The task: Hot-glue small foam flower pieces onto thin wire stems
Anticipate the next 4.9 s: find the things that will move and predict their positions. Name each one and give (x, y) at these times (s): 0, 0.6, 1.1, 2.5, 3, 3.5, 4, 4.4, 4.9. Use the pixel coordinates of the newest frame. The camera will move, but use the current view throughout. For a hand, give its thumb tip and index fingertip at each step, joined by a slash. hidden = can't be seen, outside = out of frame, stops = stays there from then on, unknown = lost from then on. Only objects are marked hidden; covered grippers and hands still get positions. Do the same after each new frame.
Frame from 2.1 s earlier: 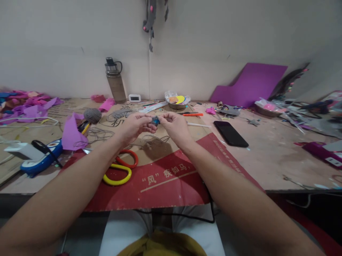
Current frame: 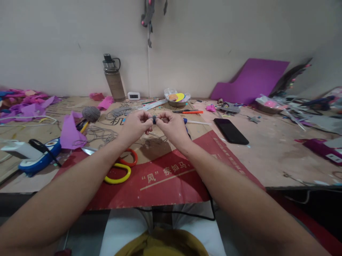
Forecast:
small blue-gray foam flower with attached string: (154, 119) (147, 113) (140, 107) (135, 110) stops
blue hot glue gun: (185, 122) (185, 122) (185, 122) (161, 105) (157, 108) stops
left hand: (153, 122)/(153, 121) (146, 113)/(145, 113) (139, 108)/(138, 110) (135, 108)/(134, 112) stops
right hand: (156, 120)/(157, 122) (153, 122)/(151, 126) (147, 132)/(150, 139) (159, 119)/(157, 112) (158, 123)/(155, 113) stops

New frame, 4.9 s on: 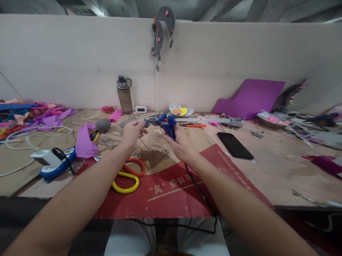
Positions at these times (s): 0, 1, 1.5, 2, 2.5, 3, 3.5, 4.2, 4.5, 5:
small blue-gray foam flower with attached string: (147, 123) (154, 123) (156, 125) (158, 128) (160, 130) (161, 131) (159, 131) (161, 132) (162, 134) (161, 137)
blue hot glue gun: (168, 123) (181, 131) (189, 136) stops
left hand: (146, 122)/(146, 125) (151, 124)/(151, 124) (153, 125)/(153, 126) (158, 127)/(157, 126) (160, 130)/(161, 129) (162, 131)/(160, 131) (160, 130)/(160, 132) (163, 133)/(163, 134) (161, 136)/(162, 134) (160, 136)/(162, 136)
right hand: (166, 135)/(164, 126) (167, 128)/(172, 124) (158, 131)/(163, 127) (163, 127)/(165, 132) (164, 127)/(165, 131) (165, 127)/(165, 133) (163, 129)/(164, 134) (164, 131)/(164, 133) (163, 133)/(165, 135) (163, 133)/(163, 137)

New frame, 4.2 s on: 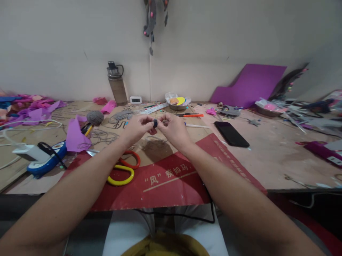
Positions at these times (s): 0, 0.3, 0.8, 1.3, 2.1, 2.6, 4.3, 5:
small blue-gray foam flower with attached string: (155, 123) (156, 125) (155, 128) (152, 123) (146, 116) (124, 104) (139, 108) (142, 109)
blue hot glue gun: (185, 124) (185, 124) (185, 124) (185, 124) (185, 124) (185, 124) hidden (164, 110)
left hand: (157, 124)/(157, 125) (156, 127)/(157, 125) (155, 127)/(156, 127) (152, 121)/(152, 121) (145, 116)/(145, 116) (122, 103)/(122, 103) (138, 107)/(135, 109) (139, 108)/(139, 109)
right hand: (158, 122)/(159, 124) (158, 124)/(159, 126) (157, 123)/(157, 128) (156, 124)/(158, 126) (154, 125)/(154, 127) (152, 127)/(146, 134) unknown

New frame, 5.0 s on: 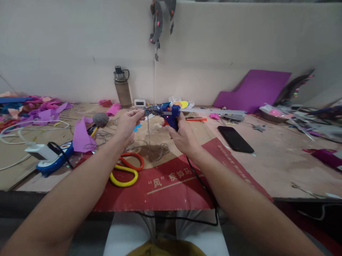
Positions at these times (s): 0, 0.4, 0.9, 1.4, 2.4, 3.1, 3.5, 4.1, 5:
small blue-gray foam flower with attached string: (147, 112) (147, 112) (147, 111) (144, 110) (156, 117) (158, 122) (158, 123) (163, 127) (160, 127)
blue hot glue gun: (169, 114) (171, 113) (170, 114) (175, 112) (188, 130) stops
left hand: (145, 111)/(144, 112) (145, 110)/(144, 112) (145, 111)/(144, 112) (143, 110)/(141, 112) (154, 117)/(153, 117) (158, 120)/(157, 122) (159, 122)/(158, 124) (161, 126)/(162, 124) (159, 127)/(158, 128)
right hand: (168, 126)/(167, 116) (168, 125)/(167, 114) (168, 125)/(166, 113) (171, 122)/(172, 114) (156, 122)/(162, 115) (162, 121)/(165, 123) (161, 121)/(161, 122) (164, 126)/(166, 128) (162, 127)/(163, 126)

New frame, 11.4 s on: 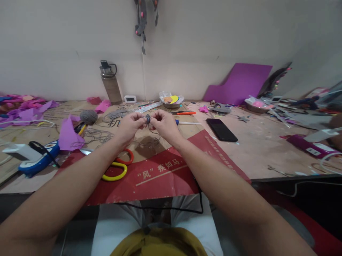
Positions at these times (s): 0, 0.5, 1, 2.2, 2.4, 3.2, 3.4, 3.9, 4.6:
small blue-gray foam flower with attached string: (148, 119) (148, 119) (145, 116) (138, 110) stops
blue hot glue gun: (177, 122) (177, 122) (177, 122) (177, 122) (176, 118) (172, 101) (161, 103) (158, 108) (158, 107)
left hand: (148, 119)/(146, 120) (148, 119)/(146, 121) (144, 116)/(142, 116) (136, 111)/(135, 110) stops
right hand: (150, 120)/(152, 120) (150, 119)/(154, 120) (158, 114)/(163, 112) (161, 117)/(164, 125) unknown

